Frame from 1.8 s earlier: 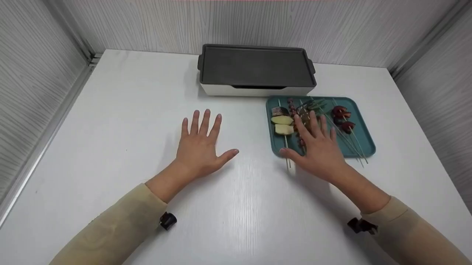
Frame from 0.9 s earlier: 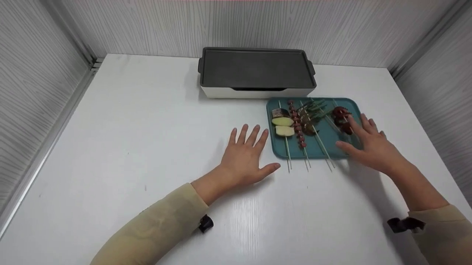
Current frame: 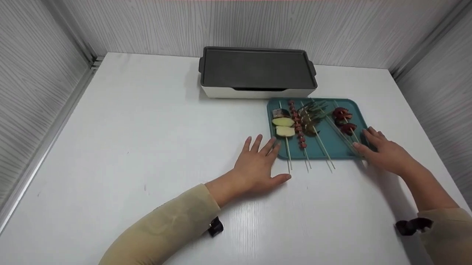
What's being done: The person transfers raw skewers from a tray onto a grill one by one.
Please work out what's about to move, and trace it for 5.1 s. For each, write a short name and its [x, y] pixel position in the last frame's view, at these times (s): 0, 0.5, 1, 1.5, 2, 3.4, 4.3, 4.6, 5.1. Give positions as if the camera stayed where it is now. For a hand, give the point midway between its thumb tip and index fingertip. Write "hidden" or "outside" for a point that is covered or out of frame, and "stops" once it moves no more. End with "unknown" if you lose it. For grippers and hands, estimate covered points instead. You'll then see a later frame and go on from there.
teal rectangular tray: [321, 129] [321, 128] [308, 129] [292, 130] [275, 131] [252, 130] stops
left hand: [281, 155] [280, 156] [268, 154] [247, 154] [227, 156] [202, 155] [200, 143] [199, 147] [206, 159]

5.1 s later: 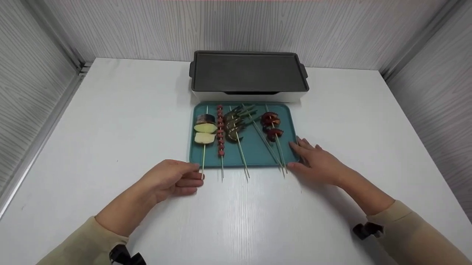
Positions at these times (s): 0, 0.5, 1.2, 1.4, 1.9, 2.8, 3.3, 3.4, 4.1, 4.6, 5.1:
eggplant slice skewer: [205, 132] [205, 132] [204, 129] [202, 129] [183, 105] [205, 70] stops
left hand: [197, 166] [202, 169] [201, 164] [199, 164] [185, 145] [204, 99] [204, 97] [205, 97] [203, 129] [208, 161] [214, 163]

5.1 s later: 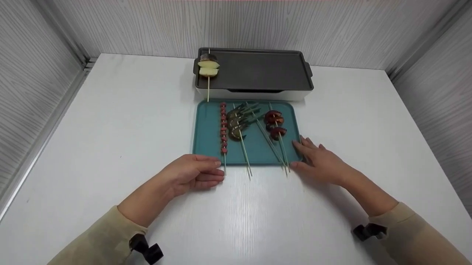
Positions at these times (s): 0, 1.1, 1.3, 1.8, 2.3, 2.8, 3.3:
small red sausage skewer: [223, 131] [221, 129] [222, 125] [228, 110] [232, 80] [228, 66] [231, 70]
left hand: [217, 160] [221, 158] [221, 158] [225, 146] [231, 114] [230, 93] [231, 91]

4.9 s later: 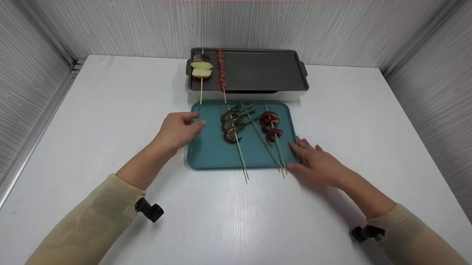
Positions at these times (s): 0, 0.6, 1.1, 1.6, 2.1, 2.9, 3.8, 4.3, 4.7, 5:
dark red octopus skewer: [271, 127] [271, 127] [271, 127] [271, 127] [271, 127] [271, 127] [272, 127] [277, 127] [287, 117] [295, 98]
left hand: [199, 115] [202, 136] [204, 144] [205, 144] unknown

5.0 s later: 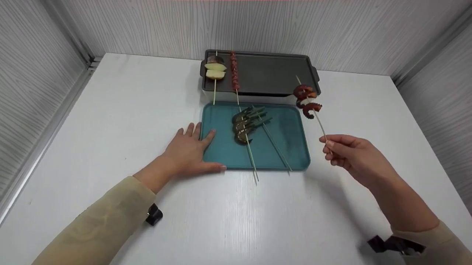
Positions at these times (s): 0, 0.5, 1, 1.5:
dark red octopus skewer: [308, 102] [315, 70] [307, 68] [305, 70]
right hand: [317, 139] [318, 100] [311, 92] [307, 92]

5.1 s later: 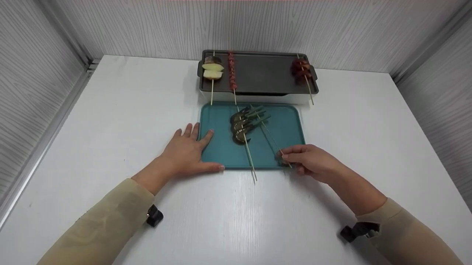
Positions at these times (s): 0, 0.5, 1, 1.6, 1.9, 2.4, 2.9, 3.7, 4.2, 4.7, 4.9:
green bean skewer: [260, 119] [263, 118] [273, 110] [280, 108] [282, 98] [285, 74] [280, 67] stops
right hand: [278, 152] [281, 152] [291, 149] [298, 150] [298, 142] [292, 114] [284, 98] [279, 94] [281, 95] [285, 110] [283, 122]

